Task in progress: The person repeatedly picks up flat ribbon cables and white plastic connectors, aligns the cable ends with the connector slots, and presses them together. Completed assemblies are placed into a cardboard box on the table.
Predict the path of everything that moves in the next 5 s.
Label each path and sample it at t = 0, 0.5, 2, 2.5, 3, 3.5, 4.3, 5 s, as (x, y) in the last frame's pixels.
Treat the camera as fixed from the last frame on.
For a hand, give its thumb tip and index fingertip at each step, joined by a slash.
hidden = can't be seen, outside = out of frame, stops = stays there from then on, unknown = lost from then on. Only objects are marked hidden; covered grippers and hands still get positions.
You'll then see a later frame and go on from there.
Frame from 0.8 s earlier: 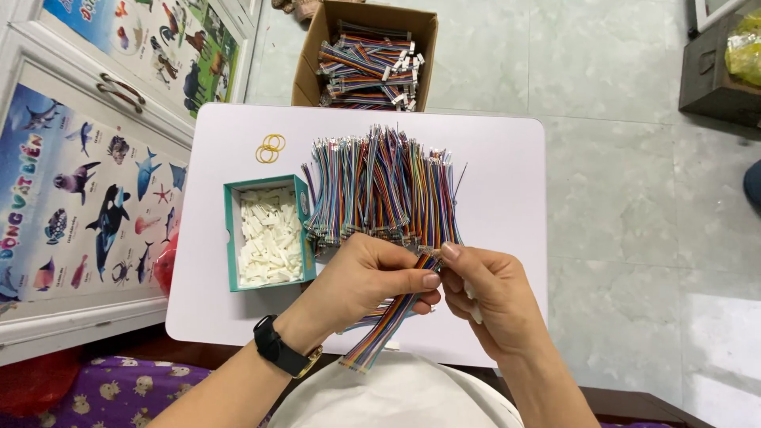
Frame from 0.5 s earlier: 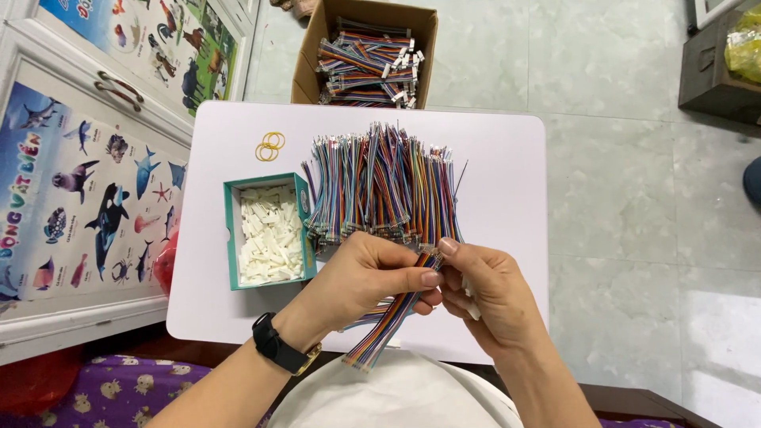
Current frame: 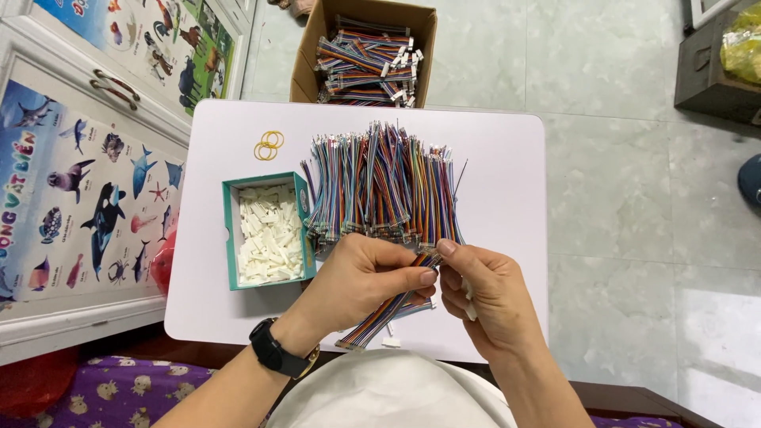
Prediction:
rainbow ribbon cable: (385, 308) (384, 306) (385, 321) (383, 309) (370, 316) (366, 315) (354, 315) (352, 310)
handful of white plastic connectors: (470, 302) (471, 300) (455, 308) (456, 309) (452, 312) (447, 301) (463, 323) (462, 287)
left hand: (430, 278)/(432, 284) (428, 281)/(434, 281) (423, 291)/(419, 298) (420, 271)/(433, 274) (419, 278)/(428, 288) (414, 285)/(419, 291) (406, 305)/(408, 317) (400, 304)/(400, 315)
right hand: (450, 245)/(455, 278) (450, 248)/(449, 267) (430, 256)/(411, 262) (439, 247)/(421, 256) (434, 258)/(416, 262) (434, 271)/(417, 246) (433, 295)/(415, 286) (430, 294)/(421, 282)

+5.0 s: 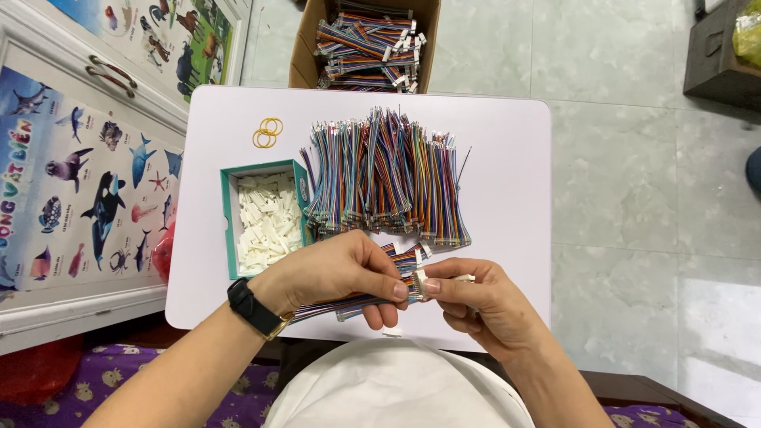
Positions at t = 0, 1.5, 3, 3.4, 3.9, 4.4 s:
rainbow ribbon cable: (353, 302) (365, 283) (367, 285) stops
white plastic connector: (421, 282) (418, 261) (423, 262) (421, 268) stops
left hand: (402, 297)/(401, 308) (404, 281)/(392, 293) (406, 273)/(395, 282) (403, 275)/(401, 280) (403, 195)/(406, 181) (374, 180)/(373, 169)
right hand: (432, 287)/(424, 275) (425, 273)/(419, 265) (429, 276)/(425, 269) (430, 270)/(429, 268) (448, 231)/(432, 250) (433, 238)/(440, 259)

